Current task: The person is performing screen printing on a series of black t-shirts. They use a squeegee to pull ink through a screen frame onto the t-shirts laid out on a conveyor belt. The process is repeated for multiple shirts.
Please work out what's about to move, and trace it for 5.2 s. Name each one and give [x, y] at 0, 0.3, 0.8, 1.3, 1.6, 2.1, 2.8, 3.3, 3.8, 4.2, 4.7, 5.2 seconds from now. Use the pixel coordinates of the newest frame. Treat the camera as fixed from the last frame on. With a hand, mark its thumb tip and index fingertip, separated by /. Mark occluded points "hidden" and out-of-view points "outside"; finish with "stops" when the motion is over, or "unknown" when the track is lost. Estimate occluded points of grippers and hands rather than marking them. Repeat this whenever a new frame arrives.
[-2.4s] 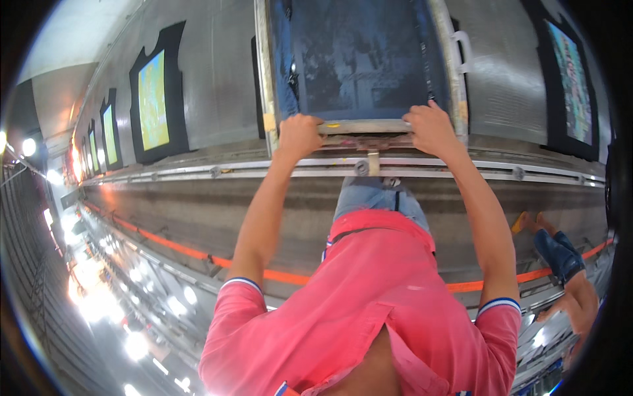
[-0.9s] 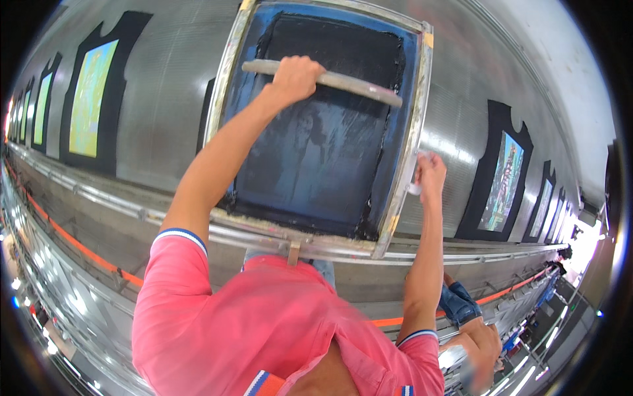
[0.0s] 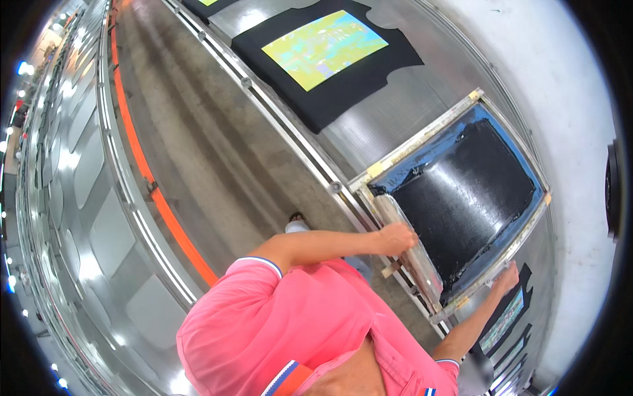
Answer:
screen printing frame: [457, 198] [426, 157] [405, 107] [410, 112] [405, 114] [392, 102] [360, 85] [353, 80] [358, 85] [378, 90] [402, 108] [396, 99]
wooden squeegee: [410, 247] [371, 208] [337, 172] [348, 176] [348, 169] [328, 144] [274, 137] [254, 146] [267, 142] [302, 135] [346, 144] [315, 132]
left hand: [402, 250]/[408, 243] [362, 205]/[369, 200] [315, 159]/[335, 155] [330, 161]/[345, 160] [331, 154]/[344, 155] [307, 134]/[319, 129] [257, 120]/[268, 114] [239, 132]/[251, 121] [249, 129]/[261, 122] [289, 133]/[294, 121] [336, 139]/[346, 133] [302, 129]/[316, 123]
right hand: [513, 262]/[509, 262] [495, 207]/[492, 207] [454, 158]/[450, 156] [457, 170]/[454, 170] [451, 167]/[448, 167] [434, 147]/[429, 145] [416, 141]/[414, 133] [411, 146]/[412, 136] [413, 146]/[411, 138] [424, 142]/[421, 136] [441, 154]/[438, 151] [427, 140]/[427, 139]

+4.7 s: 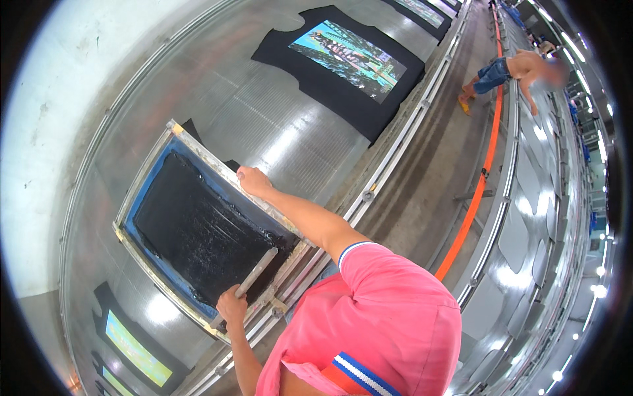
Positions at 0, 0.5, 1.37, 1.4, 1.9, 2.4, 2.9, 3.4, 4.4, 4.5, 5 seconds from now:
screen printing frame: [203, 228] [193, 252] [183, 273] [183, 272] [204, 306] [215, 231] [225, 219] [229, 242] stops
wooden squeegee: [247, 284] [241, 318] [250, 338] [251, 337] [291, 352] [274, 290] [260, 279] [216, 246] [243, 247] [268, 264] [276, 262]
left hand: [244, 295]/[238, 285] [240, 330]/[233, 320] [246, 354]/[240, 343] [246, 354]/[240, 343] [291, 377]/[280, 363] [269, 319]/[265, 304] [254, 293]/[252, 285] [212, 249]/[211, 240] [222, 288]/[219, 274] [247, 302]/[243, 288] [258, 297]/[250, 291]
right hand: [241, 174]/[239, 175] [227, 210]/[226, 207] [225, 229]/[225, 225] [226, 227]/[225, 223] [239, 240]/[236, 237] [258, 155]/[256, 152] [269, 126]/[267, 126] [248, 193]/[243, 181] [272, 207]/[264, 209] [297, 224]/[288, 227] [308, 231]/[301, 221]

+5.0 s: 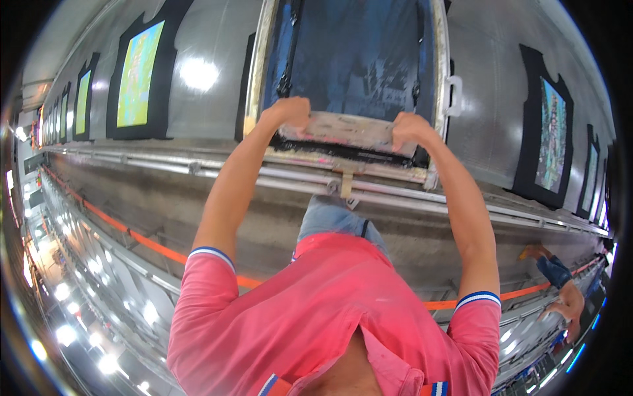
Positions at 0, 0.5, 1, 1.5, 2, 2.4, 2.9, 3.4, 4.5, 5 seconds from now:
wooden squeegee: [348, 132] outside [356, 36] [343, 157] [360, 35] [352, 74] [339, 130] [344, 102] [327, 151] [343, 134]
left hand: [298, 133]/[296, 123] outside [303, 33]/[314, 27] [293, 160]/[303, 147] [308, 34]/[310, 29] outside [285, 128]/[297, 117] [294, 96]/[303, 89] [273, 147]/[284, 138] [329, 136]/[331, 125]
right hand: [398, 148]/[400, 137] [417, 15]/[416, 7] [412, 48]/[410, 43] [392, 173]/[387, 160] [418, 46]/[411, 43] [413, 6]/[410, 0] [399, 139]/[390, 129] [407, 110]/[398, 101] [385, 161]/[378, 151] [441, 94]/[451, 86]

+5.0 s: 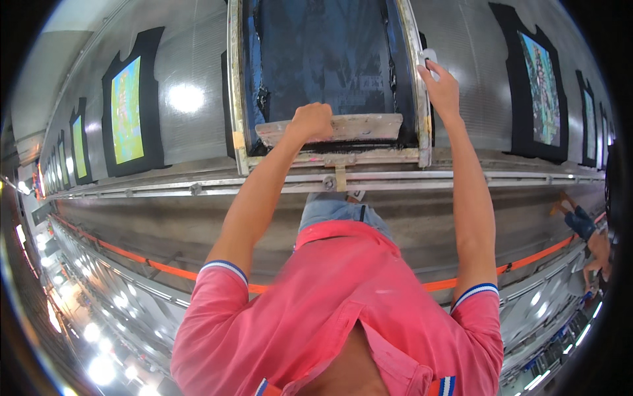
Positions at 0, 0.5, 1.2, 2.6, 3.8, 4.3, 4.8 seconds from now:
screen printing frame: [326, 67] [344, 95] [346, 91] [348, 51] [323, 71] [320, 64] [325, 77]
wooden squeegee: [331, 129] [335, 69] [338, 36] [349, 117] [295, 120] [302, 110] outside
left hand: [319, 133]/[319, 122] [321, 68]/[323, 65] [328, 37]/[337, 31] [339, 126]/[336, 122] [275, 121]/[284, 118] [277, 113]/[285, 108] outside
right hand: [413, 70]/[424, 61] [443, 108]/[444, 107] [450, 102]/[450, 101] [441, 29]/[440, 33] [430, 43]/[429, 42] [423, 45]/[426, 43] outside

